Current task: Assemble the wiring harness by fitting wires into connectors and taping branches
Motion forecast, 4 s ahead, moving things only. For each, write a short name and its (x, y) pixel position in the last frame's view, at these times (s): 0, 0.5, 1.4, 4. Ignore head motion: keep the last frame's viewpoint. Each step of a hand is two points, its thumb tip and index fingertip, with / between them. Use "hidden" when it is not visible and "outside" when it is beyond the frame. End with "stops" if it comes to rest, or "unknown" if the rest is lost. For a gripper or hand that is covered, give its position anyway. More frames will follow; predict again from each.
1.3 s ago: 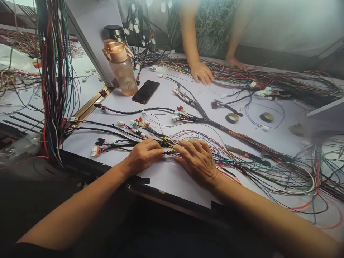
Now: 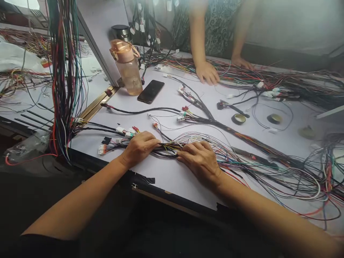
multicolored wiring harness with connectors: (170, 148) (171, 149) (173, 146) (181, 137)
left hand: (159, 145)/(162, 143) (159, 153)/(162, 144) (168, 151)/(172, 141) (162, 141)/(164, 131)
right hand: (179, 157)/(179, 154) (181, 157)/(180, 153) (173, 136)/(175, 139) (204, 157)/(201, 145)

